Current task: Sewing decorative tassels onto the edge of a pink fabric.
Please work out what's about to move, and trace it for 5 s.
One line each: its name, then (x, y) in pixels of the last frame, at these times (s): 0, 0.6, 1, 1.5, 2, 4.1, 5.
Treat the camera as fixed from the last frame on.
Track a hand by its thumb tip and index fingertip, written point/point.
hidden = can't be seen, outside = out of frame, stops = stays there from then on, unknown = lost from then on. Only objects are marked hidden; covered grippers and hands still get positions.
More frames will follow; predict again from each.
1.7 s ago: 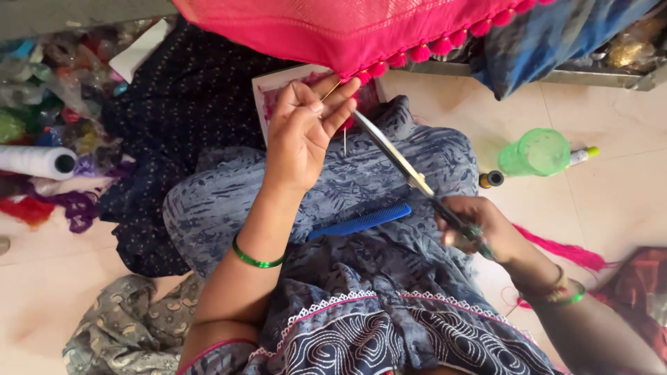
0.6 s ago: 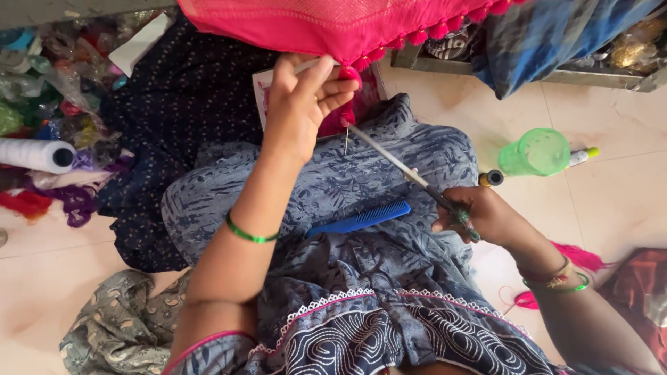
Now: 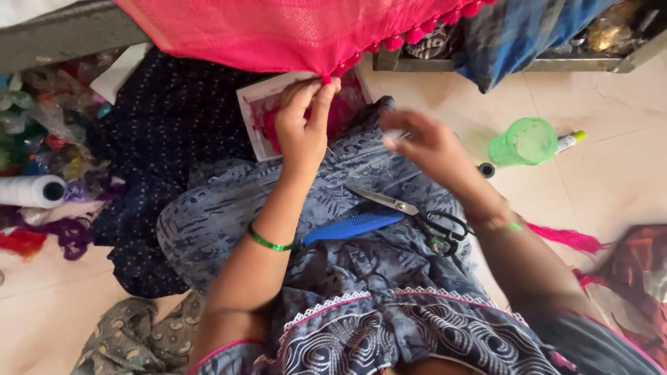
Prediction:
pink fabric with tassels: (302, 29) (293, 23) (318, 9) (288, 20) (308, 17) outside outside
pink silk thread bundle: (327, 80) hidden hidden hidden hidden (334, 112) (335, 106)
left hand: (328, 86)/(332, 83) (346, 89)/(350, 92) (354, 99)/(355, 98) (343, 87)/(346, 100) (332, 96)/(329, 87) (326, 95)/(327, 97) (319, 88)/(322, 93)
right hand: (387, 146)/(383, 121) (347, 102)/(348, 97) (357, 85)/(349, 81) (348, 109)/(354, 103) (346, 88)/(337, 99) outside (358, 142)/(358, 139)

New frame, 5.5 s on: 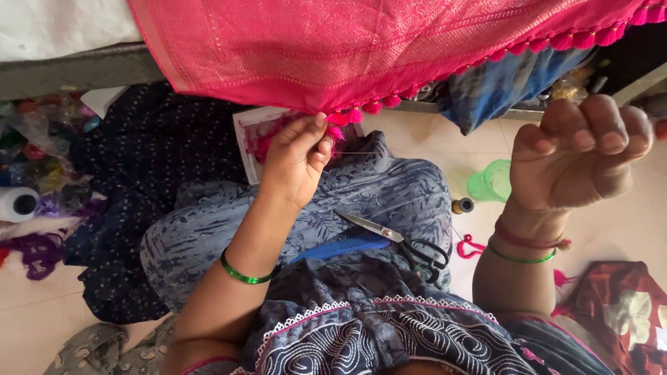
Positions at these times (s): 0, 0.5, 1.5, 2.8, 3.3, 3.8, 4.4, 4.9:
pink fabric with tassels: (349, 47) (351, 65) (352, 73) (367, 53) (368, 51) (380, 41) (371, 52) (372, 38)
pink silk thread bundle: (335, 133) (343, 141) (336, 148) (328, 166) (329, 158) (334, 139) (330, 160) (332, 161)
thin gold thread: (356, 153) hidden hidden hidden hidden hidden (356, 136) (352, 136)
left hand: (319, 122)/(323, 122) (339, 127)/(342, 138) (345, 135)/(343, 145) (339, 139)/(341, 135) (337, 136)/(337, 131) (349, 131)/(346, 127) (342, 133)/(343, 125) (344, 129)/(346, 119)
right hand: (631, 155)/(632, 156) (375, 160)/(360, 143) (374, 168)/(366, 165) (344, 142)/(338, 114) (378, 146)/(366, 142) (351, 121)/(346, 108) (388, 146)/(373, 141) (345, 105)/(345, 103)

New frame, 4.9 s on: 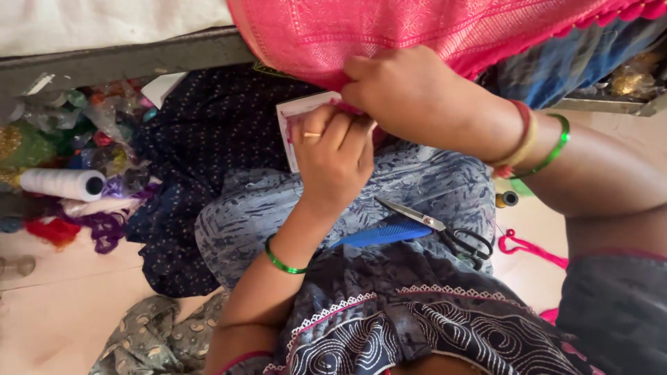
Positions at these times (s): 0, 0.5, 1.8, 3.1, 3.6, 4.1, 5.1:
pink fabric with tassels: (401, 29) (371, 57) (373, 59) (394, 61) (394, 45) (390, 44) (382, 52)
left hand: (371, 123)/(373, 114) (363, 125)/(367, 122) (365, 132)/(365, 123) (361, 121)/(352, 118) (387, 141)/(382, 134) (379, 138)/(376, 134) (371, 135)/(372, 137)
right hand: (371, 99)/(372, 97) (389, 130)/(388, 120) (397, 128)/(401, 116) (387, 125)/(392, 124) (388, 122)/(397, 120) (399, 130)/(385, 121) (391, 130)/(390, 120)

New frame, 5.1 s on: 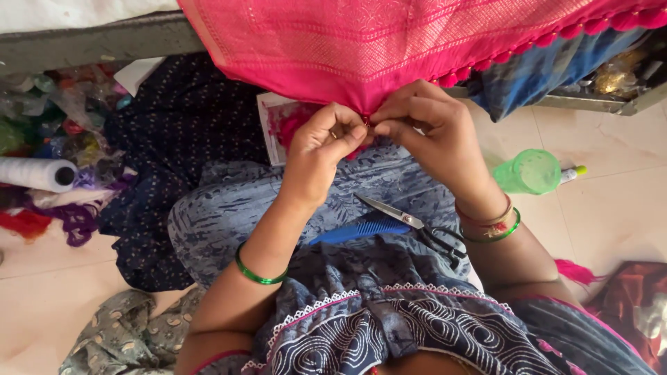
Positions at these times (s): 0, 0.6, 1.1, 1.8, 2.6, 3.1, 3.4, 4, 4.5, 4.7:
pink silk thread bundle: (356, 148) (350, 144) (359, 134) (352, 136) (351, 143) (341, 146) (343, 146) (347, 144) (356, 150) (358, 143)
left hand: (361, 129)/(362, 132) (376, 138)/(371, 130) (349, 119)/(370, 92) (348, 106)/(340, 110) (366, 126)/(365, 115) (343, 118)/(344, 116) (349, 126)/(342, 119) (367, 132)/(360, 127) (373, 133)/(368, 125) (353, 114)/(340, 118)
right hand: (382, 125)/(381, 115) (384, 89)/(390, 84) (379, 123)/(379, 117) (399, 119)/(376, 110) (382, 120)/(379, 114) (361, 118)/(353, 111) (366, 121)/(355, 105) (403, 109)/(404, 104) (383, 130)/(389, 123) (398, 121)/(405, 123)

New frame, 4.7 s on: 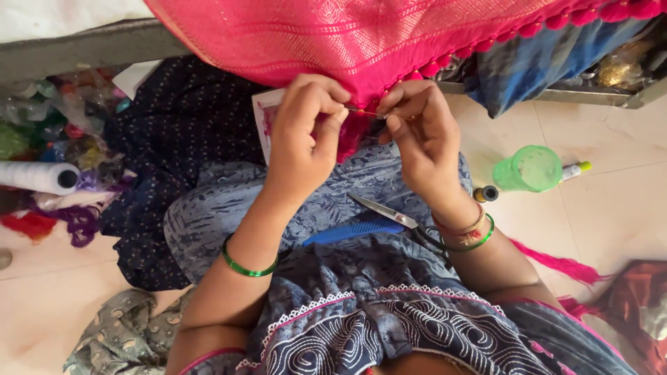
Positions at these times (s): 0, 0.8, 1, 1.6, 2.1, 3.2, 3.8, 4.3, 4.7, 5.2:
black-handled scissors: (405, 221) (405, 221) (395, 220) (429, 231) (376, 168) (413, 120) (355, 107) (386, 148) (386, 215) (402, 216)
pink fabric with tassels: (354, 40) (332, 35) (317, 44) (289, 36) (290, 46) (312, 39) (322, 46) (343, 85) stops
pink silk thread bundle: (350, 138) (344, 101) (330, 101) (319, 114) (315, 132) (321, 123) (323, 132) (311, 151) (295, 198) (291, 213)
thin gold thread: (365, 111) (347, 119) (333, 118) (316, 83) (314, 92) hidden hidden hidden hidden hidden
left hand: (345, 108)/(331, 112) (344, 119)/(343, 118) (327, 103)/(324, 103) (312, 89)/(308, 93) (307, 98)/(302, 99) (321, 90)/(332, 89) (328, 101)/(334, 100) (308, 135)/(317, 136) (282, 227)/(293, 228) (260, 238)/(269, 236)
right hand: (391, 115)/(398, 116) (370, 165)/(370, 162) (413, 225)/(412, 218) (461, 264)/(456, 249) (420, 217)/(424, 211) (450, 170)/(471, 141) (412, 152)/(432, 110) (443, 174)/(444, 151) (441, 214)/(428, 207) (321, 174)/(312, 173)

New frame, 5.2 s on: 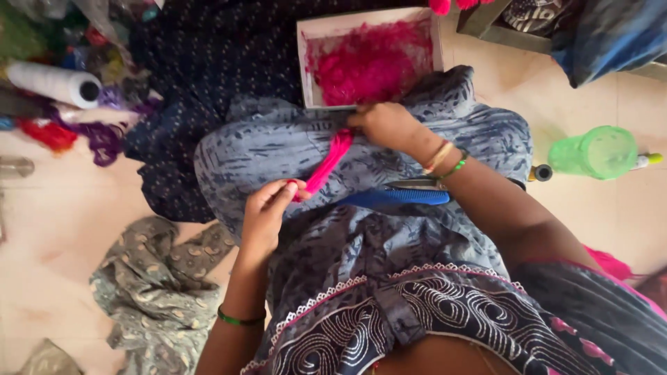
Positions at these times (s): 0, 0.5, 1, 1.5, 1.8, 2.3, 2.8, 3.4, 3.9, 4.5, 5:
black-handled scissors: (419, 184) (419, 184) (419, 184) (419, 184) (419, 184) (435, 210) (441, 204) stops
blue comb: (398, 197) (398, 197) (398, 197) (398, 197) (398, 197) (398, 197) (396, 161) (608, 100) (411, 156) (540, 87) (529, 155)
pink silk thread bundle: (327, 165) (358, 145) (397, 119) (467, 137) (395, 122) (313, 85) (311, 99) (295, 98) (293, 102) (280, 102) (376, 84)
thin metal hook needle: hidden hidden hidden hidden hidden hidden (288, 59) (280, 54) (273, 51) (240, 51) hidden
left hand: (292, 186)/(301, 186) (357, 89)/(353, 86) (377, 124)/(394, 102) (442, 135)/(450, 111) (381, 87)/(389, 74) (309, 58)/(312, 55) (296, 65)/(297, 61) (270, 60)/(269, 63) (281, 63)/(281, 61) (255, 69)/(255, 65) (387, 47)/(390, 42)
right hand: (362, 126)/(352, 123) (534, 41)/(535, 29) (436, 103)/(446, 99) (444, 121)/(461, 118) (460, 150)/(456, 142) (454, 210)/(448, 198) (431, 160)/(421, 156) (568, 149)/(563, 137) (474, 163)/(464, 157) (541, 132)/(533, 136) (557, 201)/(556, 201)

